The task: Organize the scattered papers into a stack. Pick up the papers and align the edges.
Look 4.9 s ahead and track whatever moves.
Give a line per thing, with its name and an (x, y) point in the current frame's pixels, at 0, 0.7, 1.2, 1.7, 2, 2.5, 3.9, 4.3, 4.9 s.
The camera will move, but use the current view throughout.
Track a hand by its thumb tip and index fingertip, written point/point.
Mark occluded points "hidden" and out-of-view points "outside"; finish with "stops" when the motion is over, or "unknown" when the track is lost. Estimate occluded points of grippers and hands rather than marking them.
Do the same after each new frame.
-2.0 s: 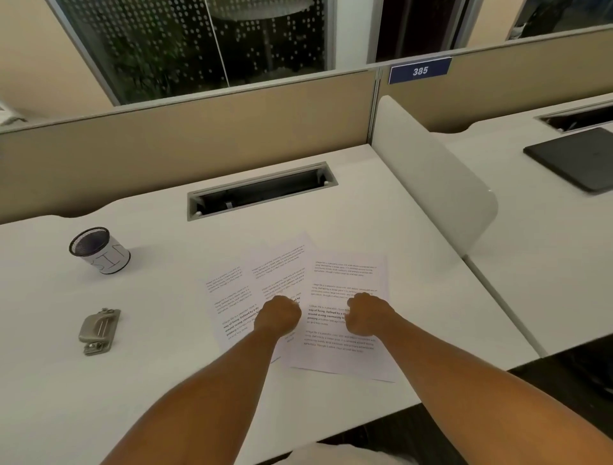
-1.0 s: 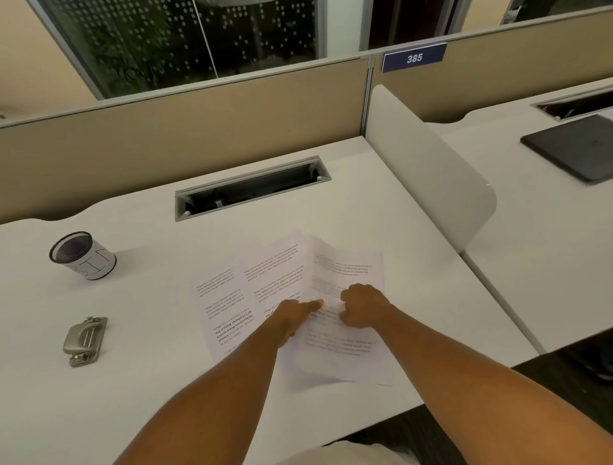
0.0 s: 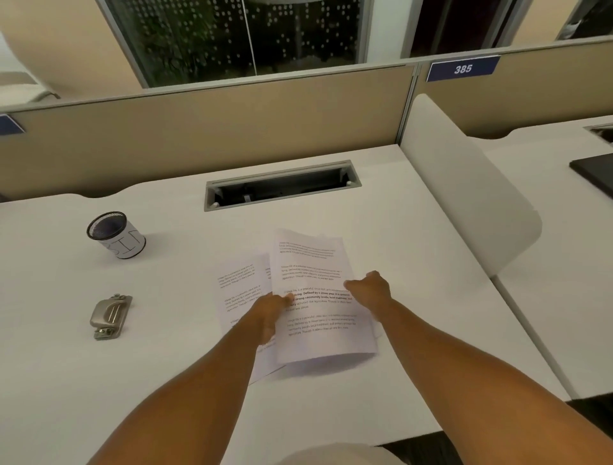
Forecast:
printed white paper sheet: (318, 297) (313, 305) (313, 304) (314, 290) (311, 281) (291, 295) (276, 302) (275, 293) (272, 262)
printed white paper sheet: hidden (301, 303) (301, 302) (295, 288) (295, 285) hidden hidden hidden hidden
left hand: (295, 299)/(294, 300) (287, 304)/(277, 306) (295, 294)/(289, 291) (282, 287)/(282, 277) (280, 280)/(280, 273) (257, 285)/(255, 289) (257, 289)/(236, 296) (253, 275)/(252, 273) (244, 249)/(245, 244)
right hand: (349, 286)/(366, 280) (340, 315)/(338, 291) (341, 319)/(338, 292) (334, 289)/(349, 275) (337, 269)/(358, 268) (322, 280)/(327, 278) (314, 296)/(316, 283) (305, 287)/(312, 283) (298, 253)/(306, 245)

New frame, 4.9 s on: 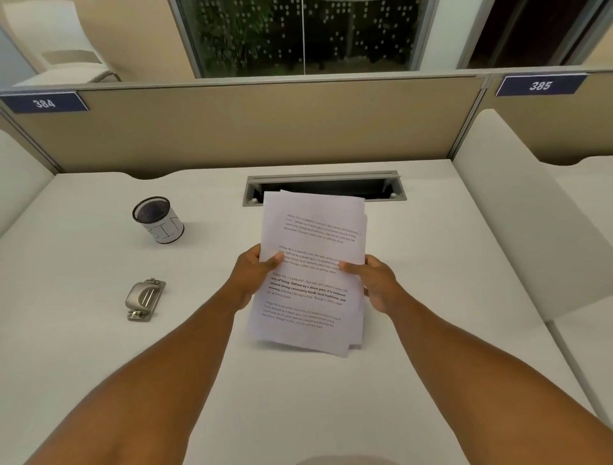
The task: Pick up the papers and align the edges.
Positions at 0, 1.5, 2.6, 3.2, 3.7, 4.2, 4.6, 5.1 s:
printed white paper sheet: (309, 271) (319, 243) (322, 250) (322, 250) (321, 250) (326, 241) (345, 221) (345, 198)
left hand: (283, 254)/(284, 248) (286, 236)/(285, 226) (292, 256)/(289, 244) (290, 257)/(287, 247) (289, 260)/(286, 247) (288, 249)/(284, 244) (281, 248)/(277, 247) (293, 236)/(283, 224)
right hand: (337, 266)/(345, 258) (346, 240)/(352, 230) (354, 259)/(358, 244) (356, 259)/(358, 245) (354, 260)/(357, 247) (361, 243)/(363, 232) (372, 237)/(376, 227) (360, 233)/(369, 218)

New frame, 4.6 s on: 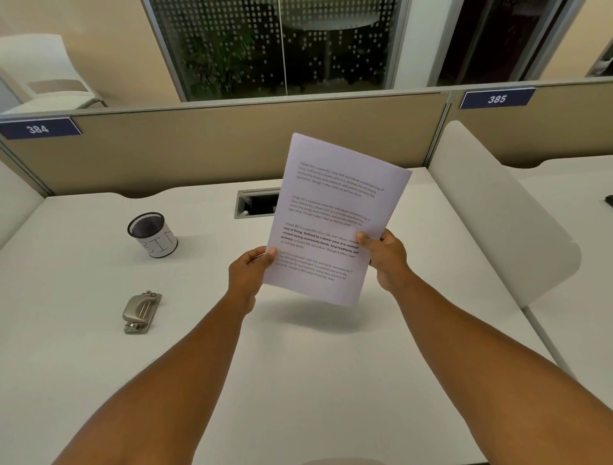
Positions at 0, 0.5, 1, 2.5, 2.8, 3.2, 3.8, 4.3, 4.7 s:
printed white paper sheet: (332, 222) (331, 201) (315, 208) (316, 245) (315, 254) (315, 262) stops
left hand: (274, 251)/(271, 251) (285, 238)/(276, 228) (271, 229)/(264, 220) (270, 246)/(262, 236) (273, 253)/(267, 245) (268, 261)/(264, 251) stops
right hand: (357, 236)/(361, 226) (347, 232)/(353, 219) (350, 238)/(359, 224) (365, 267)/(368, 252) (365, 270)/(370, 256) (365, 265)/(369, 252) (367, 261)/(370, 249) stops

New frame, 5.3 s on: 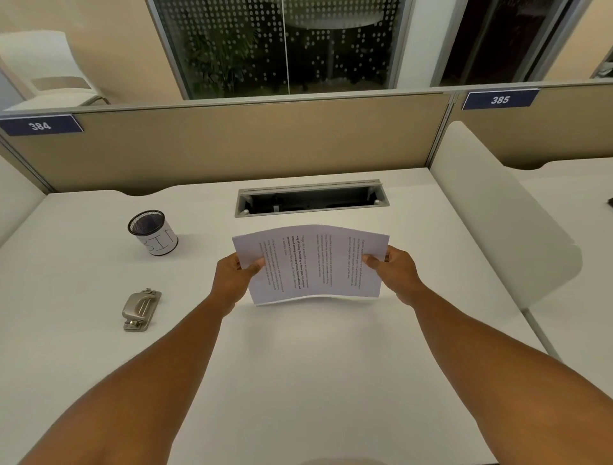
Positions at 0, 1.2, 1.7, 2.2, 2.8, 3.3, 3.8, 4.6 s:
printed white paper sheet: (313, 263) (317, 218) (299, 210) (296, 229) (314, 235) (319, 246) (319, 247) (320, 242)
left hand: (261, 259)/(259, 250) (266, 232)/(264, 230) (281, 220)/(271, 207) (280, 230)/(277, 218) (291, 239)/(285, 221) (288, 247)/(285, 236) (286, 246)/(285, 234) (283, 237)/(282, 232)
right hand: (365, 256)/(366, 249) (369, 233)/(372, 226) (350, 242)/(356, 228) (349, 258)/(357, 250) (351, 261)/(354, 250) (352, 259)/(354, 247) (353, 257)/(354, 245) (353, 240)/(354, 233)

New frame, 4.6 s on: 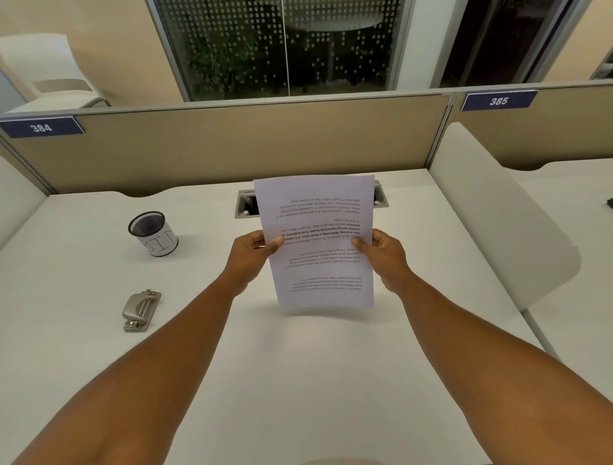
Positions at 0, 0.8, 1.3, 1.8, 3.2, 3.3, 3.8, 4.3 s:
printed white paper sheet: (319, 243) (347, 194) (331, 192) (320, 199) (317, 244) (318, 247) (321, 266) (320, 263)
left hand: (282, 238)/(282, 233) (277, 228)/(275, 225) (289, 225)/(283, 216) (277, 225)/(272, 214) (268, 245)/(263, 231) (270, 249)/(265, 233) (275, 258)/(271, 247) (271, 254)/(268, 246)
right hand: (352, 240)/(353, 233) (366, 225)/(372, 214) (349, 226)/(353, 212) (359, 229)/(366, 217) (365, 268)/(370, 254) (366, 272)/(370, 258) (369, 278)/(373, 264) (371, 270)/(373, 259)

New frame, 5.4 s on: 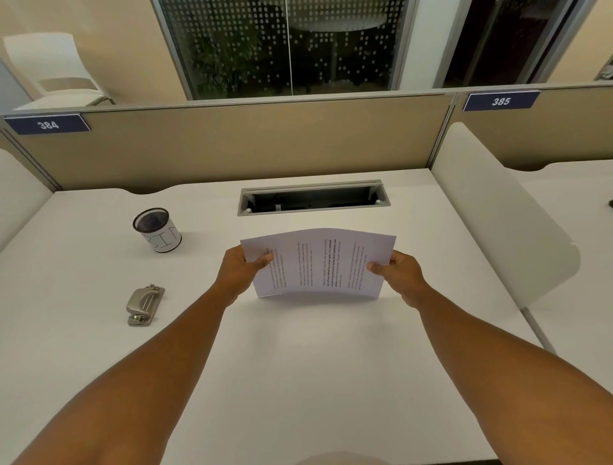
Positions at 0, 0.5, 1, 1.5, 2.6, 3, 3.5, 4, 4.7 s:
printed white paper sheet: (319, 262) (318, 265) (324, 247) (325, 221) (298, 213) (303, 235) (315, 262) (320, 274) (309, 278)
left hand: (271, 252)/(268, 242) (266, 248)/(265, 242) (252, 241)/(254, 241) (263, 230)/(258, 230) (275, 217)/(272, 209) (278, 227)/(279, 222) (290, 246)/(291, 245) (268, 263)/(268, 263) (203, 280)/(211, 280)
right hand: (369, 264)/(371, 254) (369, 257)/(370, 249) (374, 243)/(375, 238) (372, 238)/(375, 229) (358, 244)/(365, 235) (352, 250)/(355, 242) (345, 258)/(346, 251) (346, 268)/(347, 261) (336, 275)/(335, 270)

